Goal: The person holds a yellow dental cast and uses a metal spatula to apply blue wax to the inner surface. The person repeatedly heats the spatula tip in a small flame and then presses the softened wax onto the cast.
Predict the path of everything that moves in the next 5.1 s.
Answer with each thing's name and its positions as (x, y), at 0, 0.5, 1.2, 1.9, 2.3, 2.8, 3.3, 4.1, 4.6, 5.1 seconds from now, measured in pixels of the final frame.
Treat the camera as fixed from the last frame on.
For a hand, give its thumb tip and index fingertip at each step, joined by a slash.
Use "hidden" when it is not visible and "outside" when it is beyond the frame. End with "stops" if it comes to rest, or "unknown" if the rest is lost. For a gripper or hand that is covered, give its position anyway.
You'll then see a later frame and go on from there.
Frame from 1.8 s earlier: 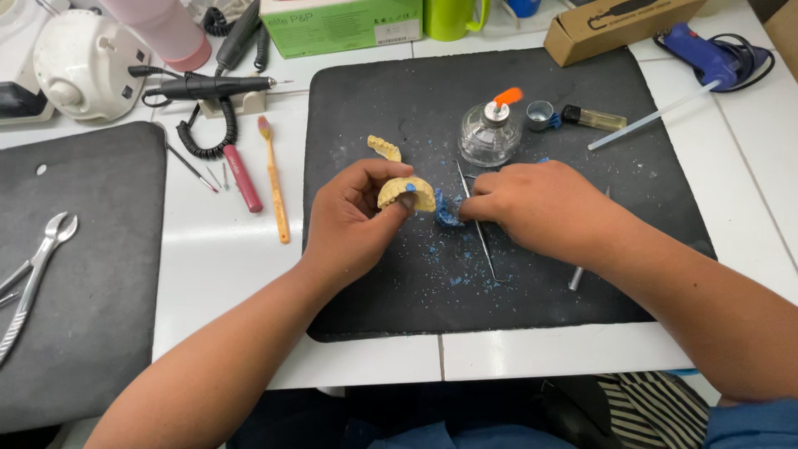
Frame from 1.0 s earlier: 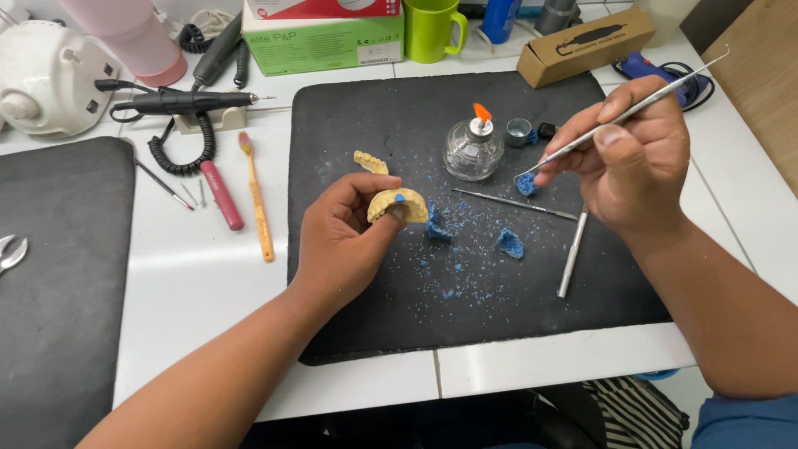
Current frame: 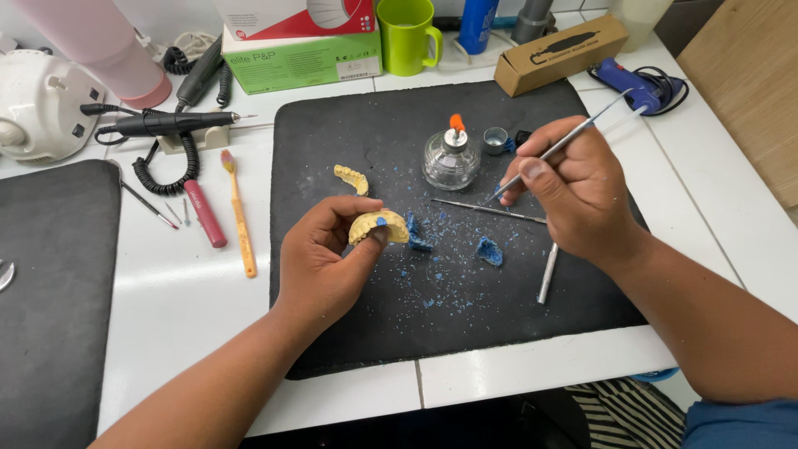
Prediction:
yellow dental cast with one blue wax tooth: (379, 226) (384, 232) (388, 245) (385, 249) (392, 248) (396, 248) (395, 248) (393, 250) (377, 233) (381, 238)
double-ended metal wax spatula with hooked tip: (559, 145) (546, 150) (562, 124) (585, 116) (558, 130) (545, 137) stops
left hand: (383, 236)/(379, 208) (387, 243)/(385, 215) (390, 253)/(392, 226) (385, 259)/(391, 228) (396, 254)/(397, 229) (399, 256)/(402, 230) (397, 256)/(400, 230) (396, 260)/(398, 231) (381, 242)/(379, 215) (387, 245)/(384, 222)
right hand: (529, 164)/(528, 153) (517, 167)/(519, 158) (555, 131)/(561, 100) (588, 117)/(579, 110) (530, 127)/(532, 118) (514, 134)/(511, 126) stops

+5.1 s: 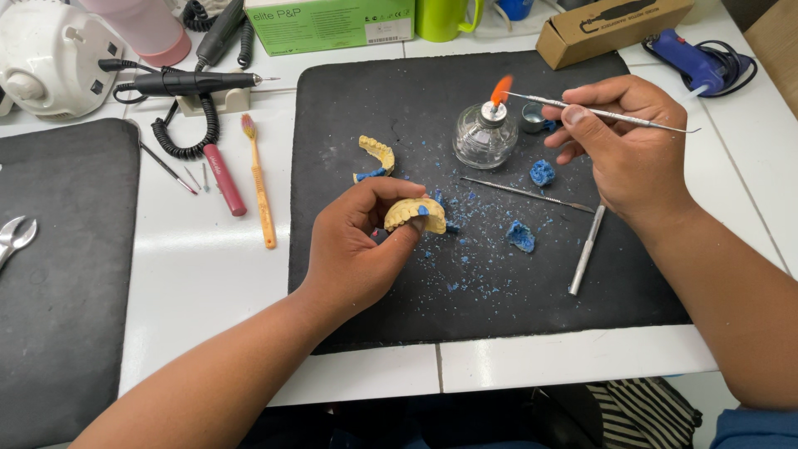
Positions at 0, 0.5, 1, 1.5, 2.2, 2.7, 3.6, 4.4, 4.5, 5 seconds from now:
yellow dental cast with one blue wax tooth: (416, 213) (411, 209) (408, 208) (408, 209) (386, 194) (390, 199) (403, 205) (404, 209) (405, 209) (411, 213)
double-ended metal wax spatula with hooked tip: (601, 112) (601, 113) (604, 124) (605, 168) (567, 190) (576, 192) (613, 187) (624, 170) (625, 157) (616, 115)
left hand: (422, 221)/(420, 196) (414, 217)/(414, 190) (411, 218)/(411, 190) (412, 218)/(413, 191) (390, 201)/(385, 172) (394, 207)/(391, 178) (407, 213)/(405, 185) (406, 217)/(404, 190) (407, 219)/(406, 190) (413, 223)/(411, 195)
right hand: (569, 108)/(567, 101) (569, 107)/(566, 102) (579, 125)/(578, 121) (587, 175)/(583, 170) (533, 200)/(528, 194) (544, 204)/(539, 198) (578, 210)/(584, 209) (592, 194)/(593, 196) (589, 172)/(588, 173) (586, 112)/(585, 107)

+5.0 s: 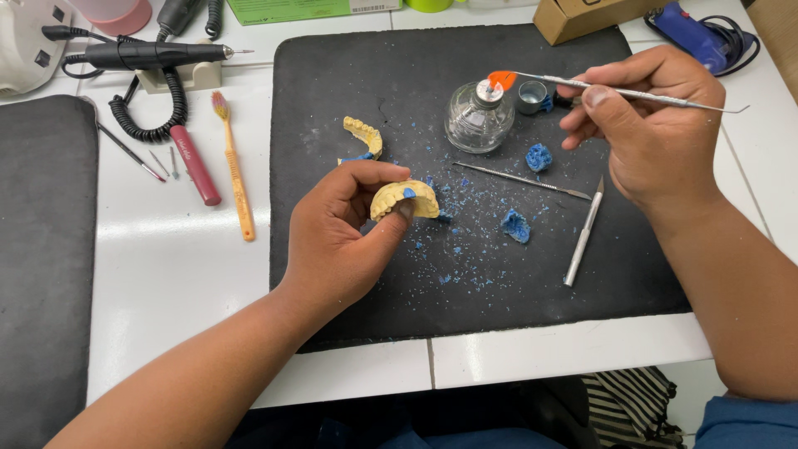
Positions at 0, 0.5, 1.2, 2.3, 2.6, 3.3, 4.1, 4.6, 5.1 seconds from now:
yellow dental cast with one blue wax tooth: (405, 198) (425, 222) (446, 262) (447, 268) (447, 268) (447, 269) (448, 271) (440, 256) (442, 256)
double-ended metal wax spatula with hooked tip: (630, 92) (587, 187) (575, 236) (561, 239) (563, 238) (563, 240) (569, 241) (605, 172) (601, 164)
left hand: (407, 209)/(405, 179) (427, 231)/(422, 202) (444, 268)/(440, 246) (447, 269)/(441, 252) (447, 269)/(441, 252) (445, 271)/(439, 254) (446, 273)/(440, 256) (441, 257)/(435, 242) (444, 258)/(436, 244)
right hand: (597, 88)/(596, 82) (568, 191)/(584, 182) (554, 246)/(559, 226) (534, 246)/(539, 232) (534, 248)/(539, 235) (534, 247)/(539, 234) (537, 248)/(544, 233) (558, 208)/(570, 201) (551, 197)/(565, 192)

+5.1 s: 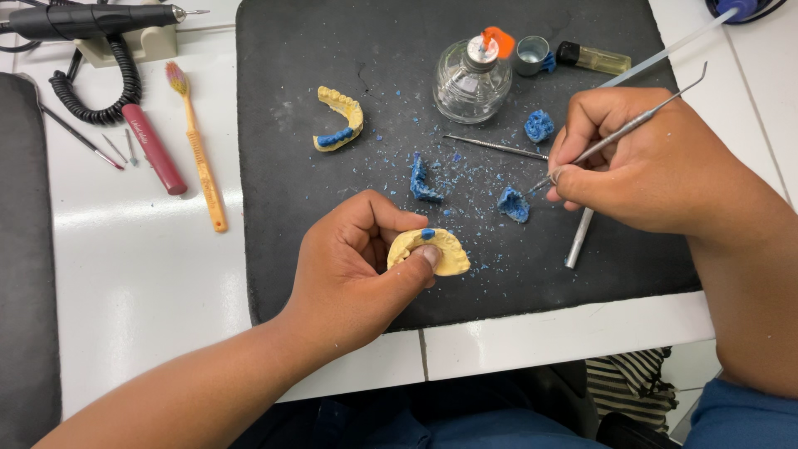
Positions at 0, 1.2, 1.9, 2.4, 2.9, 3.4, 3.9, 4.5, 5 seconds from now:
yellow dental cast with one blue wax tooth: (430, 251) (429, 247) (440, 241) (445, 243) (446, 248) (447, 250) stops
double-ended metal wax spatula with hooked tip: (618, 133) (626, 64) (587, 210) (586, 232) (583, 238) (589, 241) (590, 244) (593, 246) (599, 244)
left hand: (432, 253)/(423, 237) (432, 254)/(429, 225) (434, 258)/(436, 217) (440, 273)/(436, 221) (442, 275)/(437, 229) (442, 275)/(439, 230) (444, 278)/(440, 232) stops
right hand: (556, 174)/(574, 168) (577, 50)/(598, 46) (567, 213)/(577, 186) (558, 230)/(567, 210) (554, 236)/(563, 222) (555, 240)/(565, 225) (559, 242)/(566, 224) (561, 243)/(563, 231) (569, 244)/(578, 226)

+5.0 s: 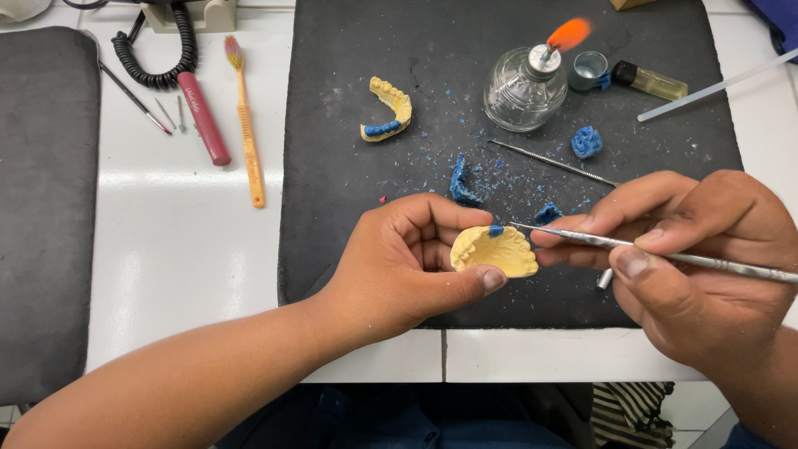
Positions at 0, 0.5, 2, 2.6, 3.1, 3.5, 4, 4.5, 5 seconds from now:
yellow dental cast with one blue wax tooth: (494, 251) (474, 254) (482, 234) (492, 230) (494, 238) (491, 237) (494, 232) stops
double-ended metal wax spatula with hooked tip: (663, 253) (676, 260) (664, 169) (725, 76) (696, 73) (669, 150) (655, 238) (649, 244) (652, 245)
left hand: (490, 276)/(487, 233) (469, 270)/(473, 237) (473, 255)/(482, 208) (485, 261)/(484, 208) (477, 248)/(483, 221) (466, 235)/(484, 222) (469, 241)/(484, 210) (474, 246)/(487, 211) (477, 247)/(487, 212)
right hand: (629, 251)/(645, 233) (654, 266)/(680, 249) (593, 201)/(607, 196) (684, 56)/(698, 61) (661, 52)/(674, 60) (635, 138)/(651, 128) (617, 236)/(645, 210) (607, 241)/(635, 220) (608, 243)/(634, 222)

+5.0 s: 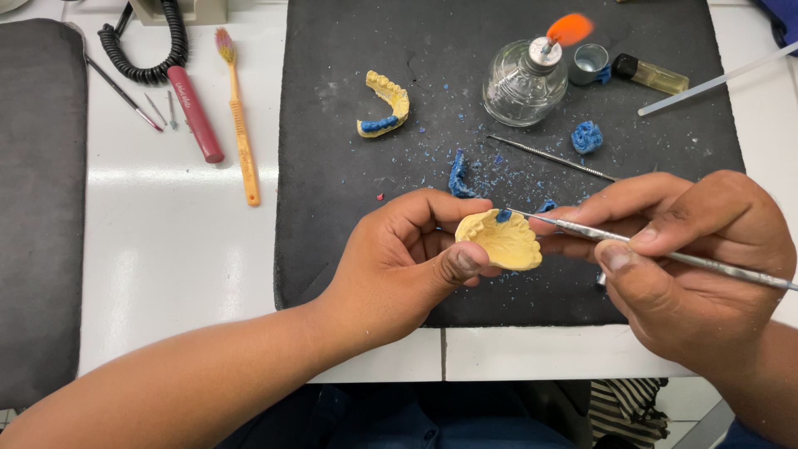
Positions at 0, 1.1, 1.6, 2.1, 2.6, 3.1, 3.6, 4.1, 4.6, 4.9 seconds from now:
double-ended metal wax spatula with hooked tip: (658, 251) (661, 254) (662, 254) (676, 254) (699, 200) (668, 180) (712, 172) (709, 79) (674, 182) (666, 253)
right hand: (613, 247)/(640, 227) (619, 248)/(645, 228) (624, 251)/(649, 227) (637, 254)/(664, 230) (656, 189)/(683, 177) (593, 205)/(607, 201) (611, 192)/(626, 192) (659, 55)/(680, 59) (633, 176)/(655, 171) (621, 243)/(648, 231)

